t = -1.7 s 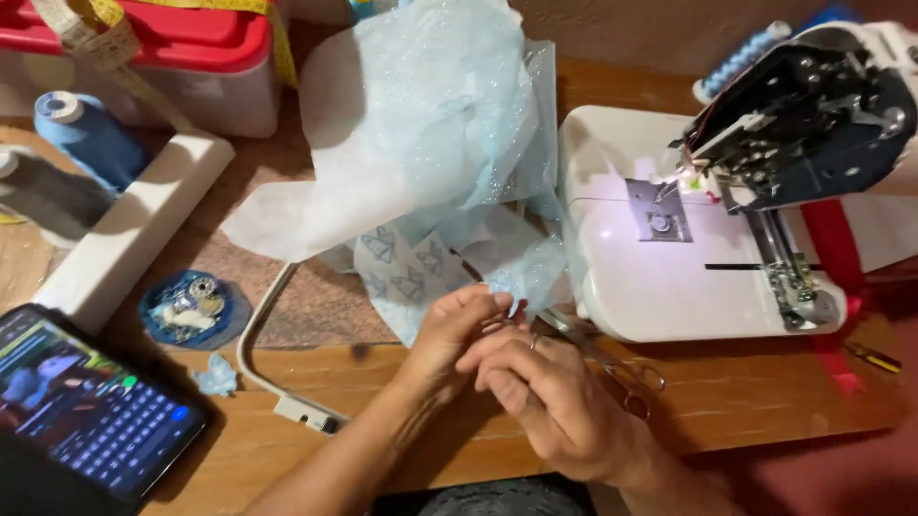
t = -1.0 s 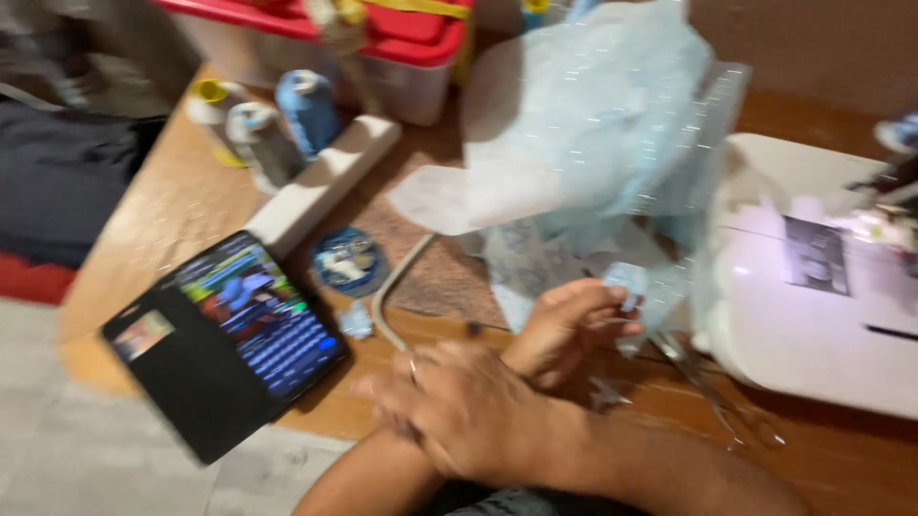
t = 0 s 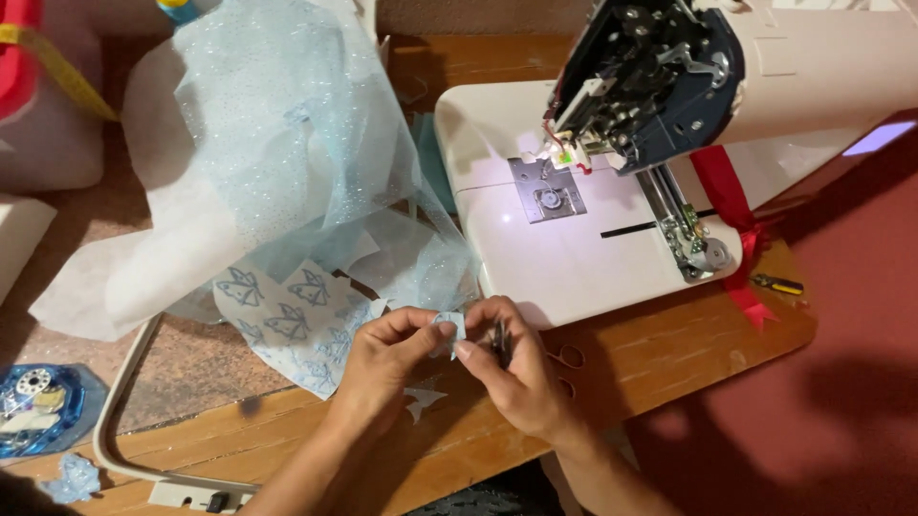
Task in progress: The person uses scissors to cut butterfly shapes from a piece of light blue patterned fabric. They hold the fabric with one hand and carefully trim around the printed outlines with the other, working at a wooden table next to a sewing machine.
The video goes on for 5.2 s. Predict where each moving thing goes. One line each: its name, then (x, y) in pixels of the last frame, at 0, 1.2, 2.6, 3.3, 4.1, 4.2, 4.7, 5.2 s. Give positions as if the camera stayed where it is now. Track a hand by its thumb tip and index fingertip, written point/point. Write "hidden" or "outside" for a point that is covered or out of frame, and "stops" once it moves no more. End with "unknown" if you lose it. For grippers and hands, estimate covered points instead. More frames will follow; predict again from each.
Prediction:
small light blue butterfly cutout: (450, 328) (456, 317) (461, 324) (468, 331) stops
blue-handled thread snips: (501, 341) (476, 342) (480, 333) (488, 349) (489, 356) stops
right hand: (461, 349)/(466, 331) (486, 334)/(466, 363) (491, 338)/(478, 370) (496, 339)/(483, 374) (496, 340)/(480, 375) (496, 340)/(480, 376) stops

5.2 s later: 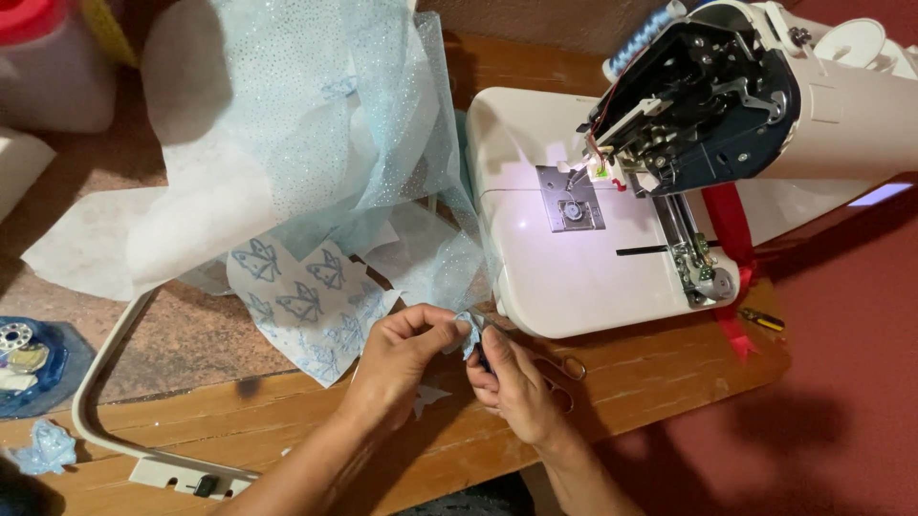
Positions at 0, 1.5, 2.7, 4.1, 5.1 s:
small light blue butterfly cutout: (470, 331) (469, 328) (486, 325) (500, 271) (500, 278)
blue-handled thread snips: (482, 355) (475, 350) (570, 310) (531, 350) (514, 328)
left hand: (464, 324)/(462, 326) (465, 326)/(461, 330) (477, 339)/(472, 328) (490, 281)/(489, 287) (493, 288)/(489, 291)
right hand: (490, 333)/(472, 370) (486, 328)/(457, 350) (520, 331)/(519, 303) (541, 333)/(499, 348) (528, 326)/(496, 351)

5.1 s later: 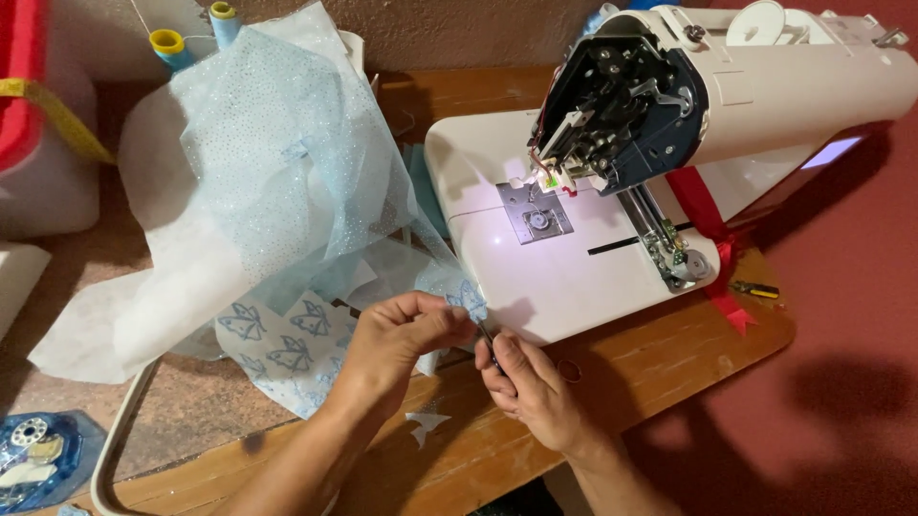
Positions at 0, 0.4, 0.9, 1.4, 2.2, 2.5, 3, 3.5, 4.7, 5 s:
small light blue butterfly cutout: (466, 301) (465, 301) (467, 304) (469, 307) (471, 314) (472, 316) (472, 318) (473, 318) (454, 295) (458, 300)
blue-handled thread snips: (491, 345) (490, 344) (487, 337) (487, 339) (493, 340) (489, 344) (490, 345) (491, 345) (510, 342) (491, 341)
left hand: (461, 312)/(458, 316) (459, 311)/(459, 318) (463, 314)/(462, 324) (465, 319)/(461, 324) (467, 327)/(460, 328) (467, 329)/(462, 328) (469, 330)/(463, 330) (467, 330)/(460, 332) (442, 305)/(438, 307) (452, 313)/(447, 316)
right hand: (502, 342)/(478, 370) (500, 340)/(480, 371) (501, 341)/(486, 371) (502, 346)/(491, 377) (515, 337)/(508, 380) (511, 338)/(506, 381) (511, 338)/(508, 382) (511, 340)/(509, 381) (479, 363)/(480, 344) (501, 327)/(472, 355)

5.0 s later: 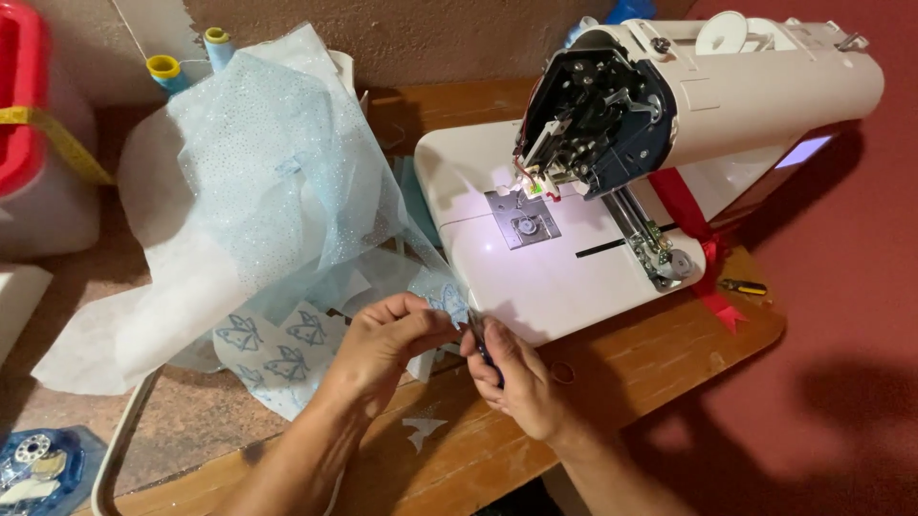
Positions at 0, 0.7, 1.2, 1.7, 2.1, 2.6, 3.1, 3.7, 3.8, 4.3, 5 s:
small light blue butterfly cutout: (449, 304) (454, 331) (460, 341) (461, 342) (460, 342) (462, 341) (462, 333) (467, 340) (469, 338) (477, 329) (470, 330)
blue-handled thread snips: (482, 343) (495, 351) (485, 353) (485, 354) (486, 355) (489, 352) (502, 367) (503, 377) (503, 376) (499, 370) (506, 369)
left hand: (443, 317)/(439, 320) (450, 339)/(441, 337) (459, 352)/(451, 345) (455, 356)/(449, 346) (456, 354)/(450, 345) (456, 351)/(450, 342) (452, 345)/(441, 342) (459, 351)/(448, 350) (462, 347)/(451, 349) (472, 341)/(467, 345) (467, 339)/(455, 344)
right hand: (491, 328)/(464, 357) (506, 335)/(484, 369) (508, 341)/(499, 382) (507, 341)/(503, 384) (506, 344)/(506, 384) (508, 345)/(502, 385) (510, 351)/(488, 383) (499, 348)/(478, 381) (500, 344)/(478, 379) (502, 339)/(496, 383) (512, 340)/(484, 372)

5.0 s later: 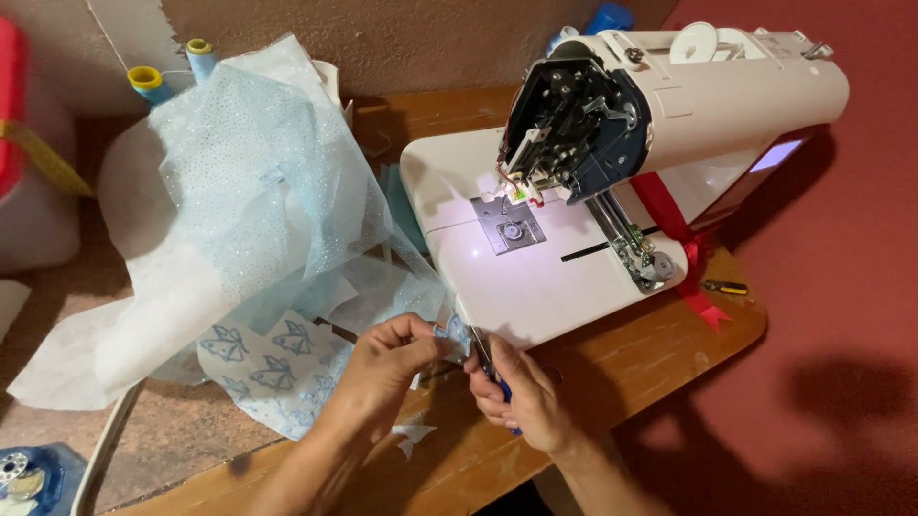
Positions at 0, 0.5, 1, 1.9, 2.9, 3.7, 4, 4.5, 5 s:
small light blue butterfly cutout: (455, 335) (458, 349) (459, 351) (466, 341) (458, 349) (461, 358) (463, 354) (466, 346) (465, 345)
left hand: (453, 344)/(440, 350) (455, 358)/(444, 358) (454, 357)/(447, 357) (463, 351)/(453, 352) (455, 357)/(440, 359) (456, 366)/(440, 366) (460, 362)/(444, 362) stops
right hand: (497, 344)/(470, 376) (489, 350)/(473, 384) (489, 351)/(474, 384) (490, 342)/(471, 374) (498, 338)/(456, 361) (484, 347)/(463, 372) (486, 344)/(458, 362) (486, 338)/(447, 350) (484, 338)/(448, 353)

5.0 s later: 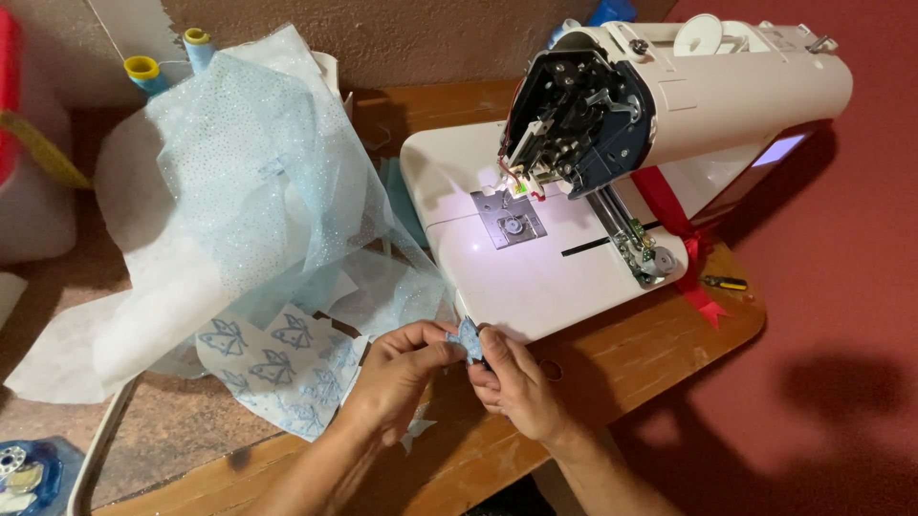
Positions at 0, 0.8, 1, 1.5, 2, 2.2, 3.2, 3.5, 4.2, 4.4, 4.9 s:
small light blue butterfly cutout: (466, 340) (471, 345) (472, 335) (364, 436) outside outside outside stops
blue-handled thread snips: (479, 360) (510, 331) (514, 331) (410, 404) outside outside (481, 398) (469, 422) (349, 334) (355, 324) outside
butterfly-patterned fabric piece: (274, 367) (274, 367) (274, 367) (274, 367) (274, 367) (274, 367) (274, 367) (274, 367) (274, 367) (283, 376) (318, 428)
left hand: (461, 352)/(451, 352) (470, 358)/(464, 353) (395, 281)/(415, 307) (334, 475)/(336, 472) outside outside (409, 440)/(378, 422) (374, 461)/(362, 448) (343, 426)/(292, 395) (344, 437)/(292, 407) (336, 421)/(332, 412)
right hand: (485, 333)/(449, 348) (480, 349)/(473, 337) (480, 340)/(474, 330) (380, 436)/(377, 420) outside outside (449, 420)/(451, 404) (443, 428)/(428, 407) (322, 368)/(335, 307) (338, 365)/(341, 321) outside

